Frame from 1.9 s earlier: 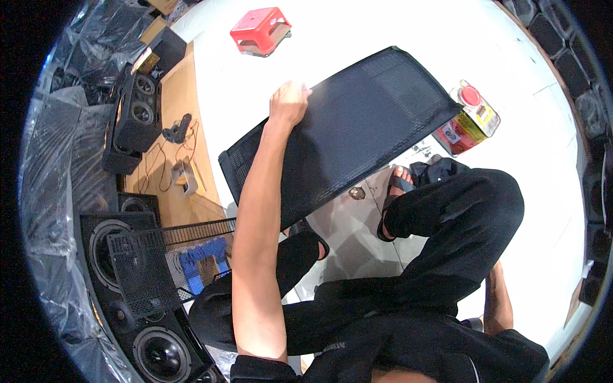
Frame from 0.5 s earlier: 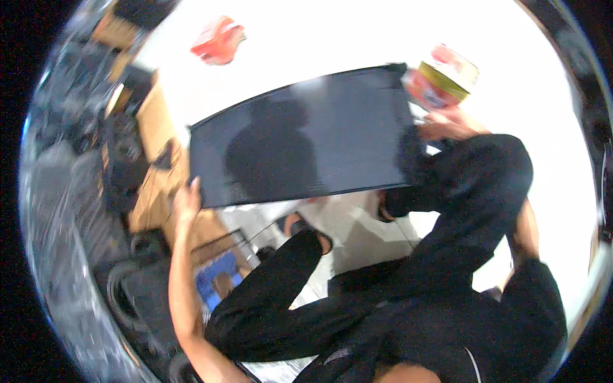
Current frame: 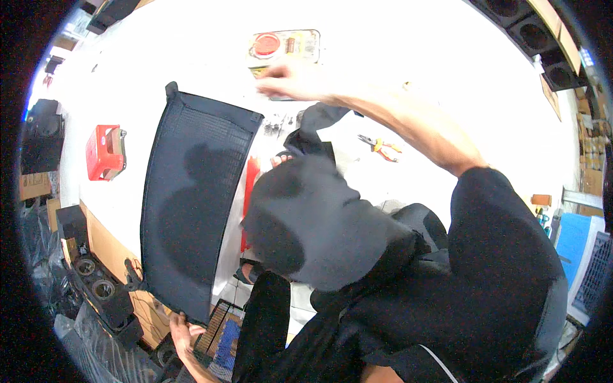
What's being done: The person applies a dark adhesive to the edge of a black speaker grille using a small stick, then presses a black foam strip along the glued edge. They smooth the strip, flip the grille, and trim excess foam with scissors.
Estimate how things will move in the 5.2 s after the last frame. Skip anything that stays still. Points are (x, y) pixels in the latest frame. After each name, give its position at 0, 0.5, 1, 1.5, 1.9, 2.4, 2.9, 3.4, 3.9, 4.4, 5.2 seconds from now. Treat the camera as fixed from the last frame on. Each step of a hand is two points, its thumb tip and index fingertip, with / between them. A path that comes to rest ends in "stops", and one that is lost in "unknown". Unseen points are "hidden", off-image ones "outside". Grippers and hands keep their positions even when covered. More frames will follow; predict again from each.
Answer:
black foam-covered speaker grille: (190, 201) (198, 200) (201, 206) (195, 206) (198, 210) stops
red and yellow handled pliers: (379, 146) (371, 78) outside (160, 327) (156, 309) (158, 312) (157, 311) (158, 312) (158, 311) (160, 316) (156, 316)
left hand: (177, 314)/(178, 314) (173, 317)/(181, 326) (157, 281)/(151, 280) (149, 280)/(151, 284) (151, 281)/(152, 283) (147, 284)/(147, 284) (146, 285)/(153, 281) (148, 286)/(155, 279) (161, 289)/(160, 284) (161, 291)/(166, 292) (160, 289)/(163, 291)
right hand: (257, 93)/(262, 94) (371, 143)/(371, 134) outside (177, 286)/(170, 268) (171, 280)/(167, 265) (173, 283)/(169, 271) (172, 283)/(167, 270) (172, 283)/(168, 270) (173, 288)/(167, 272) (176, 291)/(179, 279) (165, 296)/(174, 281)

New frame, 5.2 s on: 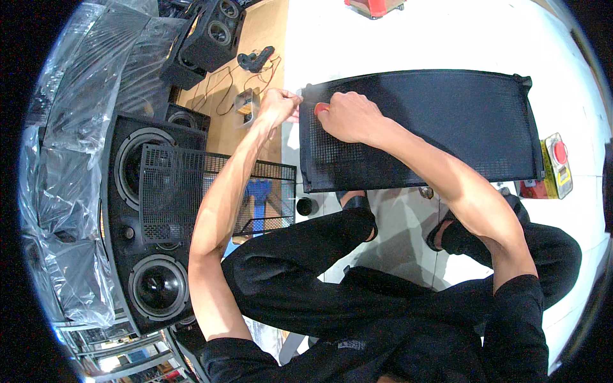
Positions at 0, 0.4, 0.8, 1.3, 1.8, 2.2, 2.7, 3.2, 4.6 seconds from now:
black foam-covered speaker grille: (420, 127) (420, 127) (418, 127) (417, 129) (421, 127) (421, 127) (424, 128) (416, 129) (441, 128)
red and yellow handled pliers: (321, 109) (327, 110) (325, 128) (352, 127) (340, 98) (339, 94) (348, 98) (434, 84) (516, 99)
left hand: (304, 97)/(300, 102) (301, 99)/(299, 105) (301, 99)/(300, 104) (313, 97)/(302, 78) (311, 81)/(309, 81) (310, 82)/(307, 82) (322, 82)/(318, 80) (323, 82)/(319, 81) (448, 77)/(445, 62)
right hand: (323, 111)/(343, 119) (322, 111)/(341, 128) (315, 116)/(327, 136) (356, 129)/(382, 146) (344, 108)/(356, 103) (341, 107)/(356, 98) (352, 107)/(368, 100) (438, 94)/(445, 80) (514, 108)/(524, 104)

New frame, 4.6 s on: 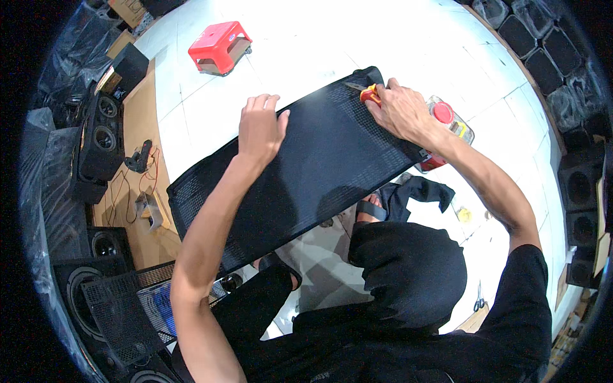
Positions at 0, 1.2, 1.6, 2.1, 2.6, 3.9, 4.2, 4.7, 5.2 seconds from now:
black foam-covered speaker grille: (299, 168) (306, 170) (307, 168) (305, 168) (305, 170) (294, 171) (292, 170) (286, 169) (282, 166)
red and yellow handled pliers: (370, 94) (379, 96) (374, 93) (376, 95) (371, 92) (402, 127) (400, 125) (377, 131) (377, 115)
left hand: (288, 115)/(280, 101) (357, 81)/(353, 66) (359, 78)/(360, 70) (358, 76)/(355, 73) (352, 81)/(350, 63) (349, 75)/(345, 75) (357, 83)/(351, 71) (342, 169)/(335, 136) (293, 229)/(292, 190)
right hand: (369, 105)/(383, 93) (382, 112)/(384, 109) (376, 110)/(380, 113) (377, 111)/(381, 113) (371, 108)/(379, 107) (397, 136)/(410, 149) (400, 133)/(409, 148) (378, 140)/(391, 144) (369, 125)/(388, 124)

